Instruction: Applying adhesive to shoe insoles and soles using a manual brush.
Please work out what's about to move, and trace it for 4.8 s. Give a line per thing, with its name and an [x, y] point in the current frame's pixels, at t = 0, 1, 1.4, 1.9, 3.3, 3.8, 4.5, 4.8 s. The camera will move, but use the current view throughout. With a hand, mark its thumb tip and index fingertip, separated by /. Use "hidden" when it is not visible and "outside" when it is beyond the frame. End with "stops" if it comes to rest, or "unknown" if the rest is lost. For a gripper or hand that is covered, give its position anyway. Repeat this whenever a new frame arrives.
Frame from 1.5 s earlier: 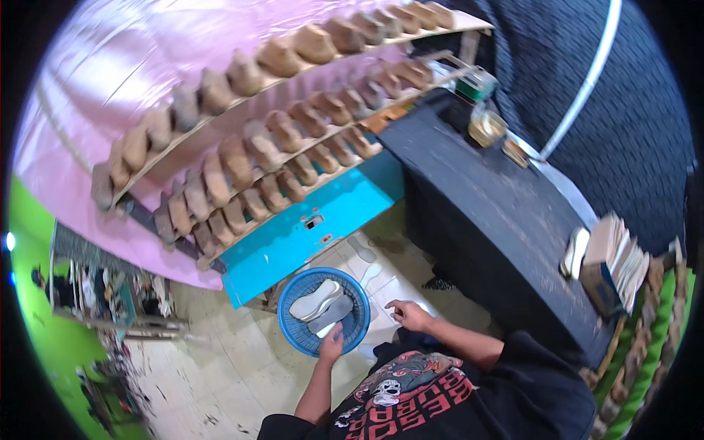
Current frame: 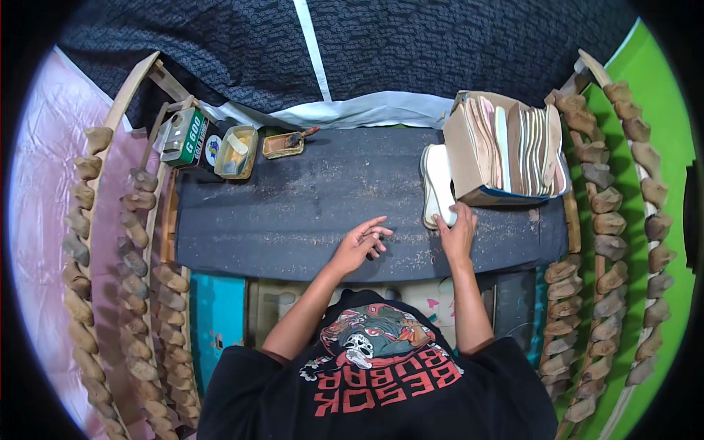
white and tan shoe insole: [441, 184] [397, 197] [393, 193] [387, 185] [302, 210] [283, 217] [285, 215] [280, 218]
glue brush with red handle: [301, 135] [301, 135] [301, 135] [301, 135] [301, 135] [304, 136] [285, 138] [283, 136]
left hand: [374, 232]/[380, 217] [389, 203]/[398, 198] [362, 171]/[381, 170] [372, 197]/[390, 198] [292, 196]/[321, 191] [273, 206]/[300, 197] [276, 201]/[303, 194] [270, 203]/[298, 196]
right hand: [440, 217]/[455, 206] [388, 232]/[401, 215] [393, 240]/[407, 216] [386, 229]/[403, 203] [315, 143]/[330, 135] [309, 127]/[310, 125] [295, 139]/[295, 131] [296, 139]/[296, 130]

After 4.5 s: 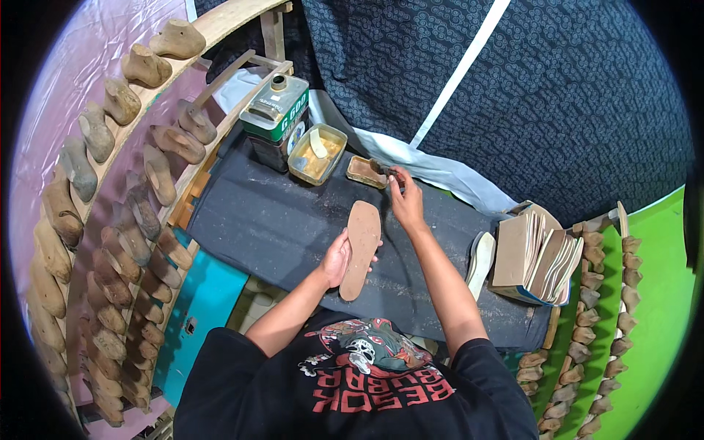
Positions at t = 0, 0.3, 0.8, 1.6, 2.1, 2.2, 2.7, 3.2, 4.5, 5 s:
white and tan shoe insole: [361, 250] [355, 250] [352, 243] [362, 241] [375, 241] [372, 241] [372, 241] [378, 238] stops
glue brush with red handle: [387, 173] [387, 170] [395, 167] [416, 183] [406, 198] [394, 206] [388, 210] [401, 199] [392, 213] [428, 194]
left hand: [348, 227]/[376, 232] [341, 227]/[369, 231] [337, 221]/[366, 224] [349, 217]/[377, 224] [362, 221]/[388, 226] [361, 219]/[387, 225] [362, 218]/[388, 225] [366, 218]/[391, 225] stops
right hand: [394, 177]/[394, 169] [395, 178]/[396, 168] [399, 177]/[402, 166] [431, 184]/[428, 178] [413, 201]/[416, 192] [407, 207]/[410, 197] [397, 212]/[401, 200] [408, 198]/[415, 187] [404, 204]/[408, 200] [442, 187]/[446, 187]

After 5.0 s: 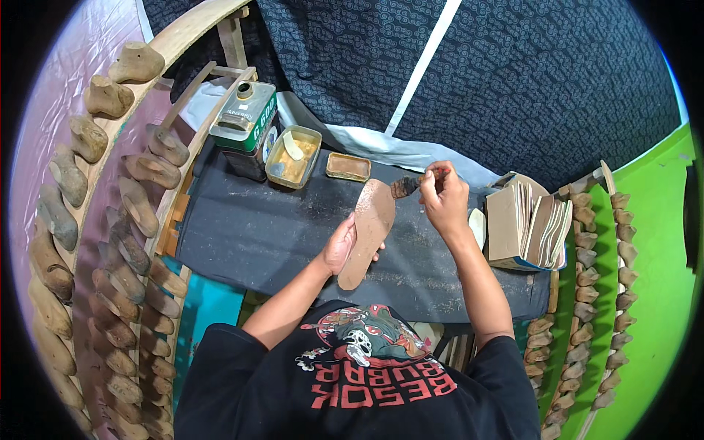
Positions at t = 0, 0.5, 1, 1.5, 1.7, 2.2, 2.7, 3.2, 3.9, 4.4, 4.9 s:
glue brush with red handle: [414, 183] [412, 182] [408, 191] [409, 194] [409, 200] [391, 223] [411, 196] [402, 201] [410, 205] [408, 208] [392, 207]
right hand: [426, 172]/[429, 172] [424, 171]/[427, 170] [417, 181]/[421, 178] [422, 185]/[425, 183] [418, 195]/[422, 191] [401, 215]/[403, 207] [415, 188]/[421, 183] [407, 197]/[414, 189] [413, 200]/[419, 195] [411, 204]/[417, 199] [398, 207]/[403, 201]

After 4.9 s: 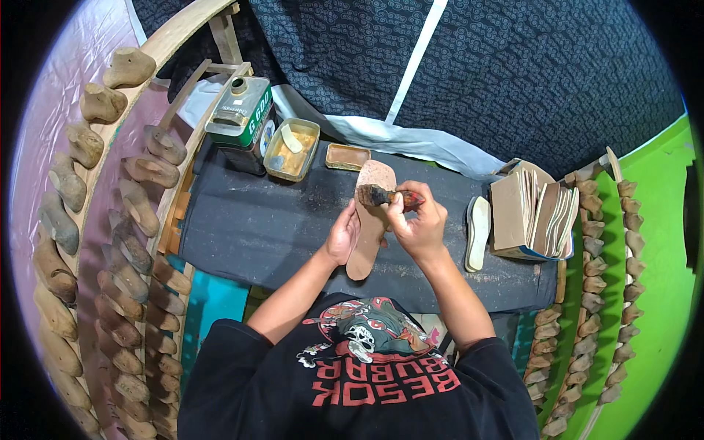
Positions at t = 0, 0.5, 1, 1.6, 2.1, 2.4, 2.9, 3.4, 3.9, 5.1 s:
white and tan shoe insole: [371, 219] [370, 221] [369, 220] [378, 223] [372, 220] [371, 217] [369, 217] [329, 225] [320, 228] [377, 197]
glue brush with red handle: [391, 197] [389, 207] [387, 208] [398, 184] [397, 199] [416, 189] [407, 198] [376, 149] [379, 142] [408, 218]
left hand: [348, 198]/[380, 199] [351, 201]/[383, 201] [350, 201]/[380, 201] [358, 203]/[386, 203] [355, 199]/[386, 200] [351, 195]/[382, 194] [349, 194]/[381, 195] [305, 207]/[336, 202] [296, 211]/[326, 205] [353, 172]/[388, 170]
right hand: [396, 196]/[401, 190] [396, 200]/[402, 194] [394, 200]/[400, 194] [403, 186]/[408, 179] [403, 198]/[408, 191] [425, 192]/[429, 187] [417, 196]/[419, 189] [379, 151]/[384, 145] [383, 146]/[388, 139] [411, 223]/[413, 210]

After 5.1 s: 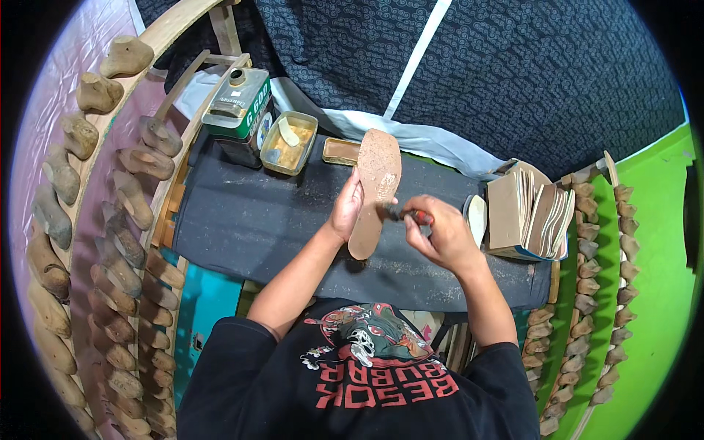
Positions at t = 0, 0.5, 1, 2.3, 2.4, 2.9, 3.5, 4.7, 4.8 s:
white and tan shoe insole: [375, 192] [380, 195] [384, 196] [390, 197] [392, 200] [388, 194] [390, 197] [364, 183] [350, 184]
glue brush with red handle: [407, 214] [406, 216] [409, 209] [416, 209] [425, 187] [425, 211] [439, 197] [411, 223] [413, 200]
left hand: [352, 166]/[387, 165] [355, 166]/[390, 166] [365, 169]/[396, 167] [370, 168]/[403, 168] [373, 172]/[407, 176] [368, 166]/[401, 164] [370, 168]/[400, 165] [340, 159]/[372, 158] [326, 161]/[358, 157]
right hand: [410, 220]/[413, 206] [412, 216]/[416, 202] [414, 210]/[418, 198] [417, 211]/[422, 200] [430, 190]/[437, 180] [431, 209]/[435, 201] [449, 194]/[455, 187] [419, 217]/[423, 210] [422, 192]/[424, 188]

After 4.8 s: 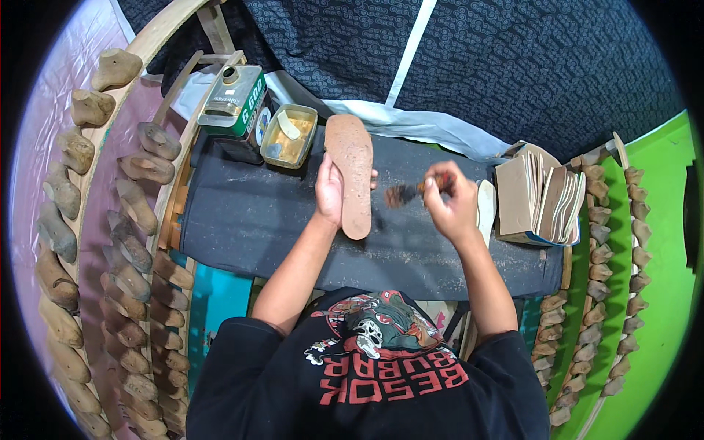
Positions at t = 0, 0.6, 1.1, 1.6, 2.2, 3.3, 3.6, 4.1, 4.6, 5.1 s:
white and tan shoe insole: [353, 175] [306, 204] [333, 188] [366, 163] [378, 163] [395, 179] [393, 181] [398, 187] [385, 175] [393, 169]
glue brush with red handle: [418, 189] [373, 141] [398, 127] [402, 209] [402, 212] [424, 177] [412, 216] [428, 224] [440, 233] [468, 207]
left hand: [327, 154]/[360, 148] [278, 192]/[305, 177] [307, 171]/[335, 161] [341, 143]/[373, 138] [354, 143]/[387, 140] [372, 152]/[405, 149] [369, 159]/[403, 158] [374, 164]/[405, 163] [357, 156]/[390, 149] [364, 152]/[398, 148]
right hand: [427, 180]/[429, 177] [371, 139]/[376, 135] [410, 130]/[411, 127] [413, 210]/[417, 198] [413, 204]/[419, 194] [430, 181]/[437, 173] [421, 208]/[426, 202] [430, 219]/[437, 211] [443, 232]/[451, 222] [472, 205]/[477, 199]

